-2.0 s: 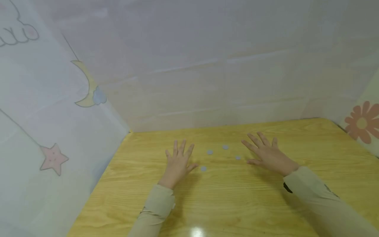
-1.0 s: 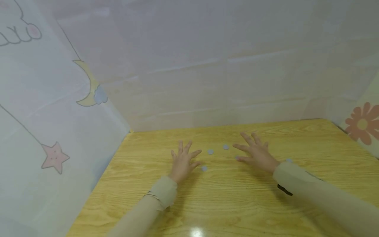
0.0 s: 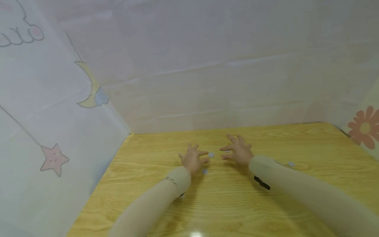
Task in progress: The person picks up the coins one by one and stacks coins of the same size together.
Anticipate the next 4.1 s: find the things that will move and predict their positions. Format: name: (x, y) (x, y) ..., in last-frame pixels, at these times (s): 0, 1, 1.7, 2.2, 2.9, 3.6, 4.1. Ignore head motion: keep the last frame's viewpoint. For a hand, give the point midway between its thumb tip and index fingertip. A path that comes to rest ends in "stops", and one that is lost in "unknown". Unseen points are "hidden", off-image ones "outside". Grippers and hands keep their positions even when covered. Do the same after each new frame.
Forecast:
right hand: (226, 154) (218, 155) (217, 157) stops

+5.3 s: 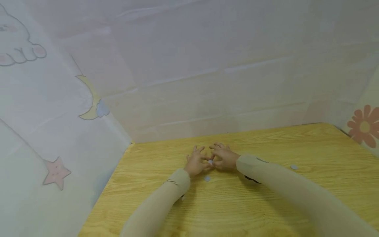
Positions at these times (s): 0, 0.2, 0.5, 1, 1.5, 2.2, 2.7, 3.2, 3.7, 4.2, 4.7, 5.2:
silver coin: (210, 162) (211, 163) (210, 163) (209, 165) (204, 170) (199, 182) (196, 189) (193, 195) stops
left hand: (217, 164) (216, 164) (215, 165) (215, 166) (209, 171) (203, 184) (200, 191) (199, 197) stops
right hand: (216, 164) (216, 164) (215, 165) (215, 167) (210, 172) (204, 184) (202, 191) (200, 197) (201, 198) (207, 191) (213, 184) (217, 180)

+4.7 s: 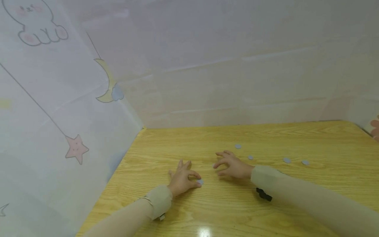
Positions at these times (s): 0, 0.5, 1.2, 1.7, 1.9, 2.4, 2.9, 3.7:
right hand: (219, 173) (223, 169) (231, 163) (236, 159) (238, 158) (240, 155) (242, 152) (242, 148)

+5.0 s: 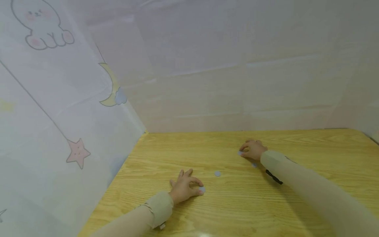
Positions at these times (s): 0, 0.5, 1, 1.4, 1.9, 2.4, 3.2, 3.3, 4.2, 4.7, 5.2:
silver coin: (241, 153) (241, 153) (238, 150) (234, 151) (233, 154) (231, 156) (224, 163) (223, 164) (215, 180) (211, 184) (207, 188)
right hand: (244, 154) (245, 155) (243, 152) (239, 154) (237, 155) (236, 158) (229, 165) (228, 166) (219, 182) (216, 187) (212, 191)

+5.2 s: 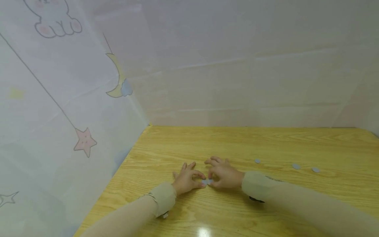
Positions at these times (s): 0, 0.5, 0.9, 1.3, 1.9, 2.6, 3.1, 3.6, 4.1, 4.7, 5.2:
right hand: (215, 185) (212, 186) (215, 183) (214, 185) (213, 185) (212, 184) (216, 182) (222, 177) (226, 171) (225, 169) (224, 168)

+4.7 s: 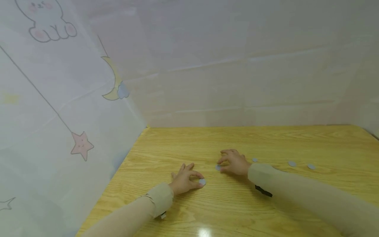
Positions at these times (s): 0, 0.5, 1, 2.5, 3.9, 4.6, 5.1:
small silver coin: (219, 168) (218, 167) (218, 168) (218, 168) (221, 177) (220, 179) (221, 180)
right hand: (222, 169) (222, 168) (221, 169) (222, 169) (225, 179) (225, 181) (226, 182)

